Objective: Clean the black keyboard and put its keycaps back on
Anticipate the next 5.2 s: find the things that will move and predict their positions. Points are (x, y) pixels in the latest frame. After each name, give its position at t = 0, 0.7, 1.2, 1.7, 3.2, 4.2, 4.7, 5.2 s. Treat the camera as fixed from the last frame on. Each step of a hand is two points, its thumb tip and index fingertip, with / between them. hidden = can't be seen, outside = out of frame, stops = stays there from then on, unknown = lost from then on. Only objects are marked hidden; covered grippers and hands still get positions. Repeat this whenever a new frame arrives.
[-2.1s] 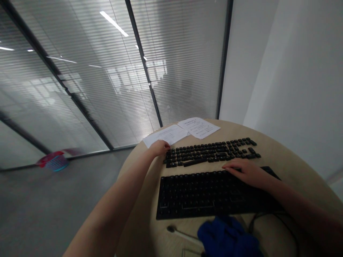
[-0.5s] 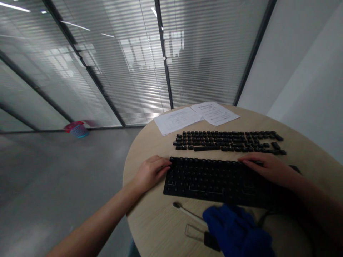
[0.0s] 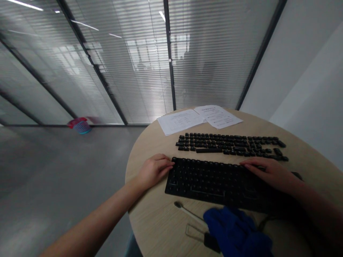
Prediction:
black keycap: (187, 134) (187, 134) (187, 134) (186, 133) (178, 163) (180, 162) stops
left hand: (171, 166)/(174, 166) (172, 171)/(174, 170) (171, 146)/(173, 149) (173, 161)/(176, 157) (172, 157)/(178, 156) (172, 160)/(178, 157) (174, 160)/(178, 157) (177, 158)/(179, 156)
right hand: (246, 166)/(241, 166) (244, 163)/(240, 164) (201, 135)/(198, 135) (188, 133)/(187, 133) (180, 169)/(178, 167) (181, 167)/(179, 167) (180, 168)/(179, 168) (193, 144)/(189, 143)

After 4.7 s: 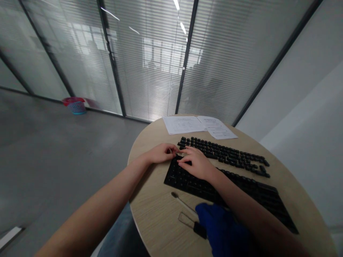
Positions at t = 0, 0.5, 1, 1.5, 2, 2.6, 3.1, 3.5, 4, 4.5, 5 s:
black keycap: (188, 139) (188, 139) (188, 139) (191, 136) (190, 135) (189, 148) (184, 160) stops
left hand: (175, 156)/(179, 155) (178, 155)/(180, 154) (179, 159)/(181, 156) (180, 158)/(181, 156) (180, 155)/(181, 157) (178, 149)/(178, 155) (178, 153)/(180, 153) (178, 153)/(180, 154) (184, 159)/(183, 155) (185, 160)/(186, 157) (185, 161)/(186, 157)
right hand: (179, 164)/(178, 164) (198, 144)/(193, 143) (203, 138)/(200, 137) (195, 137)/(194, 137) (192, 135)/(191, 136) (191, 147)/(190, 146) (184, 164)/(182, 165) (183, 165)/(181, 166) (194, 152)/(191, 156) (200, 146)/(197, 151) (200, 135)/(198, 135)

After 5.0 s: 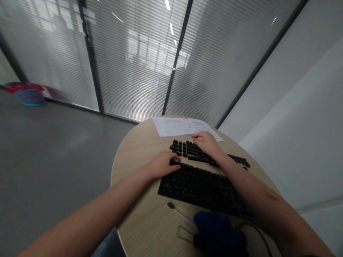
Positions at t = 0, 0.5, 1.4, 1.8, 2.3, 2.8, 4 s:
black keycap: (188, 142) (188, 142) (186, 167) (185, 168) (184, 167) (184, 168) hidden
left hand: (179, 167)/(179, 162) (179, 167)/(179, 163) (178, 155)/(177, 161) (177, 154)/(177, 160) (176, 153)/(176, 159) (177, 156)/(177, 160) (183, 173)/(185, 172)
right hand: (194, 139)/(192, 139) (189, 142)/(188, 142) (188, 168)/(187, 169) (185, 171)/(183, 172) (183, 171)/(182, 173) (187, 170)/(184, 170) (193, 143)/(192, 143)

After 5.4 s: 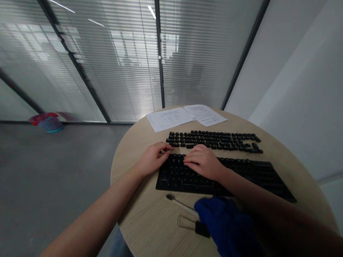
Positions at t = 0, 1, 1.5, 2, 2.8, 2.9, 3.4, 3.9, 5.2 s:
black keycap: (192, 132) (192, 132) (192, 132) (192, 132) (192, 131) (191, 131) (191, 150) (188, 159) (190, 157)
left hand: (169, 153)/(173, 151) (177, 165)/(181, 161) (180, 166)/(185, 164) (181, 168)/(184, 164) (180, 169)/(184, 162) (179, 168)/(184, 161) (176, 162)/(181, 160) (171, 153)/(175, 154) (185, 170)/(188, 164)
right hand: (184, 163)/(184, 165) (186, 165)/(184, 166) (199, 143)/(196, 145) (198, 137)/(197, 138) (192, 132)/(191, 132) (192, 130)/(191, 130) (192, 151)/(191, 151) (188, 164)/(189, 164) (200, 144)/(198, 147)

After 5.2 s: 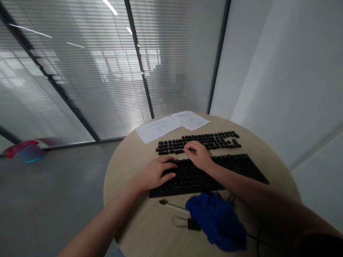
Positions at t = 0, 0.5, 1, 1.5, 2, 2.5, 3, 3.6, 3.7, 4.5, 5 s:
black keycap: (183, 137) (183, 137) (183, 137) (184, 137) (183, 136) (181, 134) (182, 162) (181, 163) (181, 164) (182, 163) (186, 160)
left hand: (175, 174)/(178, 168) (174, 168)/(178, 169) (177, 168)/(179, 169) (178, 167)/(178, 168) (178, 165)/(178, 166) (175, 162)/(179, 159) (176, 162)/(178, 161) (176, 163)/(177, 163) (176, 163)/(177, 162) (176, 163)/(178, 162) (184, 162)/(179, 162)
right hand: (186, 148)/(185, 152) (191, 138)/(190, 138) (186, 135)/(185, 135) (184, 136)/(184, 136) (185, 137)/(183, 137) (182, 134)/(181, 134) (184, 167)/(184, 167) (184, 167)/(182, 169) (184, 167)/(182, 169) (184, 167)/(185, 169) (195, 143)/(193, 146)

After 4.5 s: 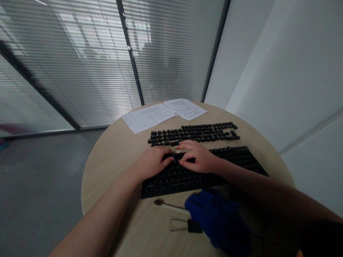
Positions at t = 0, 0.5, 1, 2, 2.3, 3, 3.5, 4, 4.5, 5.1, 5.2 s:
black keycap: (183, 127) (183, 127) (183, 127) (180, 127) (178, 124) (183, 156) (183, 157) (183, 156) (185, 157) stops
left hand: (172, 158)/(173, 157) (181, 157)/(175, 156) (183, 157)/(175, 158) (182, 157)/(176, 157) (181, 155)/(176, 156) (178, 156)/(171, 154) (180, 158)/(171, 154) (179, 156)/(169, 156) (176, 154)/(169, 156) (181, 166)/(185, 162) (182, 167)/(185, 162)
right hand: (181, 162)/(182, 165) (195, 136)/(192, 139) (187, 124)/(185, 124) (181, 126)/(180, 125) (179, 124)/(177, 124) (187, 160)/(186, 159) (186, 162)/(184, 162) (187, 163)/(185, 164) (188, 164)/(186, 164) (205, 125)/(201, 125) (202, 123)/(199, 123)

